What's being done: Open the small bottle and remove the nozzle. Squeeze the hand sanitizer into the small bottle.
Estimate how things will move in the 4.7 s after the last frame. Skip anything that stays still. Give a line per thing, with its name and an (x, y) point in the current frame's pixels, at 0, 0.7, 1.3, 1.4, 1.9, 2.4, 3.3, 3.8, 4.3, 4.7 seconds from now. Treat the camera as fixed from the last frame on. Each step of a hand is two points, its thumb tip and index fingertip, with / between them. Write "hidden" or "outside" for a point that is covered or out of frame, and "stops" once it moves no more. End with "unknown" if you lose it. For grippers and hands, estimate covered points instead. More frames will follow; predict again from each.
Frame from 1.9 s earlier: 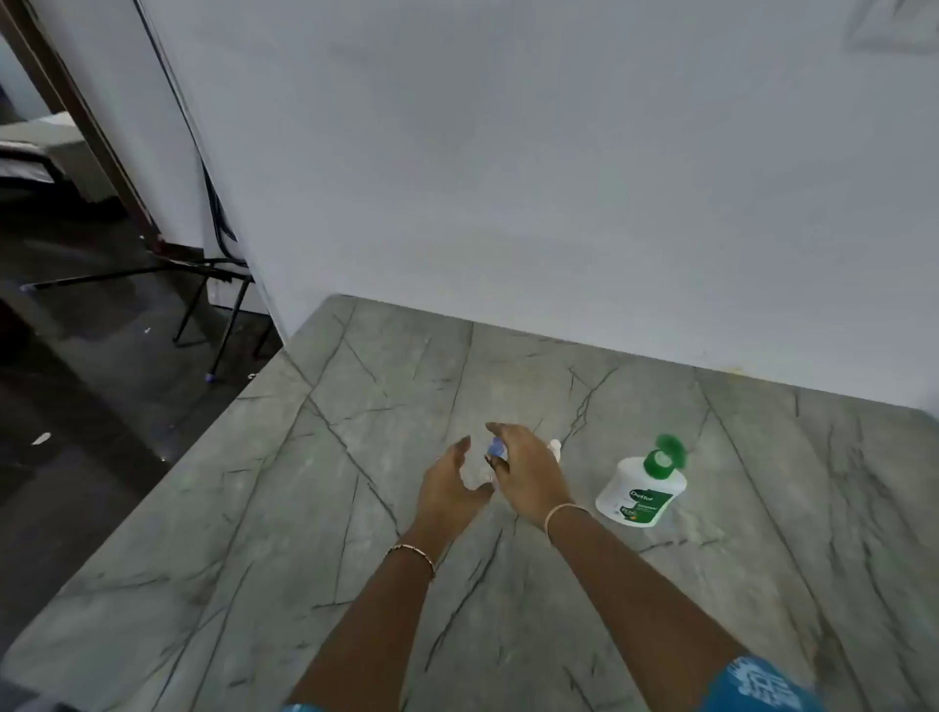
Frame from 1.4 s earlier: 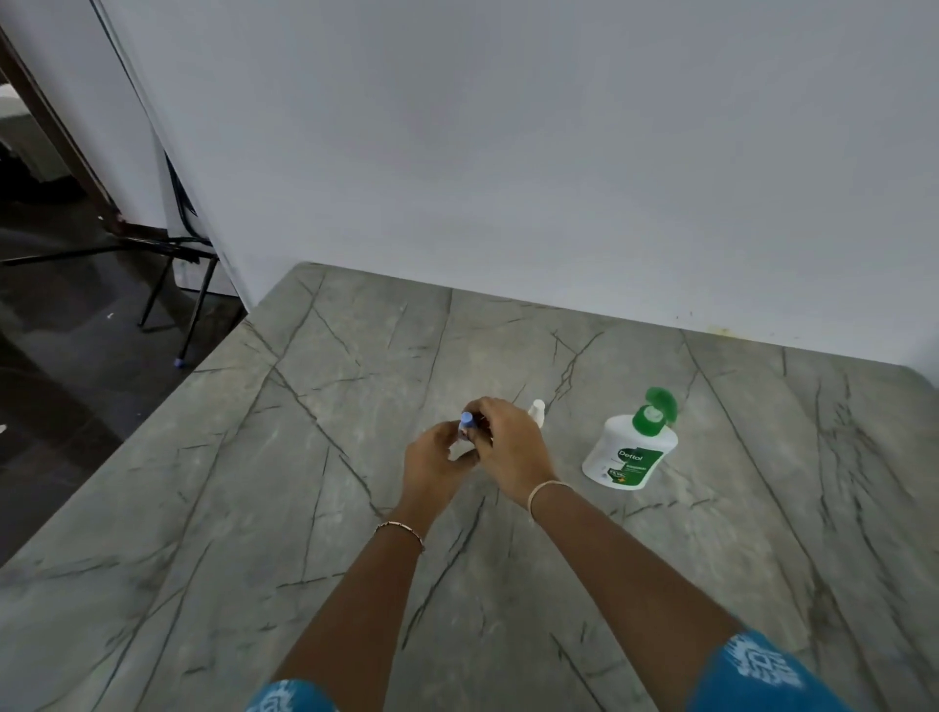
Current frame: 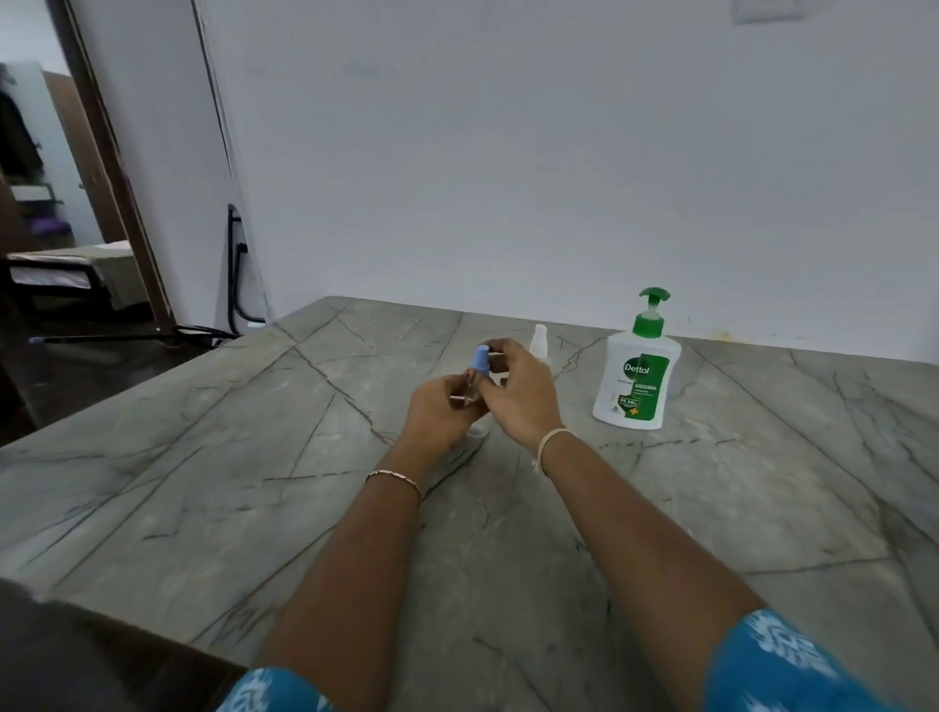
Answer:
blue spray nozzle with tube: (481, 358) (482, 379) (527, 352) (559, 341) (566, 427) (558, 463) stops
small clear plastic bottle: (478, 407) (481, 431) (482, 432) (483, 433) (489, 429) (496, 431) (506, 425) (507, 425) (507, 427) (498, 445)
white and green Dettol pump bottle: (638, 373) (638, 373) (638, 373) (638, 373) (638, 373) (638, 373) (637, 378) (645, 387) (647, 402) (636, 406)
left hand: (489, 398)/(480, 387) (499, 417)/(487, 406) (504, 420)/(490, 404) (504, 421)/(489, 404) (507, 422)/(485, 407) (512, 427)/(490, 407) (525, 441)/(502, 408) (524, 436)/(503, 403) (526, 439)/(501, 406) (522, 460)/(496, 429)
right hand: (468, 369)/(481, 346) (488, 390)/(497, 380) (513, 358)/(522, 345) (550, 347)/(557, 334) (571, 427)/(573, 407) (567, 457)/(564, 438) (621, 374)/(679, 353) (627, 381)/(657, 359) (619, 384)/(651, 370) (603, 397)/(628, 338)

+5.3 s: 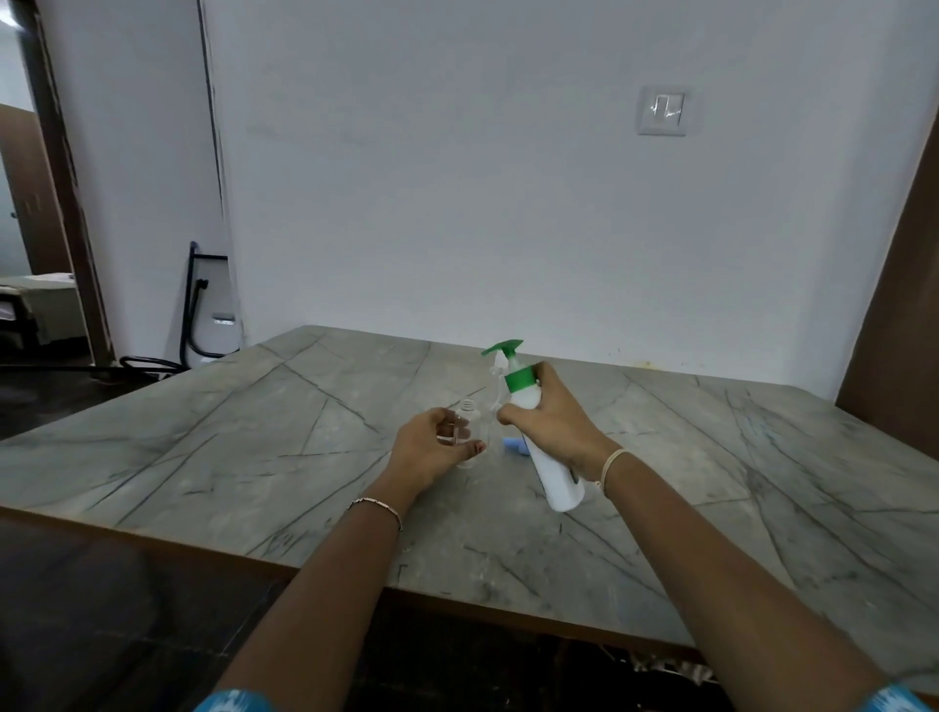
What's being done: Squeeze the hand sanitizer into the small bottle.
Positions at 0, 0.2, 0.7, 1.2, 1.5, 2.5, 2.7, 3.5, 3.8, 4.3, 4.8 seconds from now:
left hand: (484, 443)/(462, 420) (485, 443)/(462, 419) (486, 443)/(465, 415) (482, 422)/(466, 406) (478, 420)/(467, 408) (474, 416)/(476, 407) stops
right hand: (498, 410)/(515, 382) (493, 434)/(498, 337) (496, 438)/(478, 366) (502, 433)/(481, 376) (498, 437)/(474, 366) (501, 434)/(484, 376) (502, 432)/(478, 363) (501, 431)/(471, 361) (494, 434)/(475, 381) stops

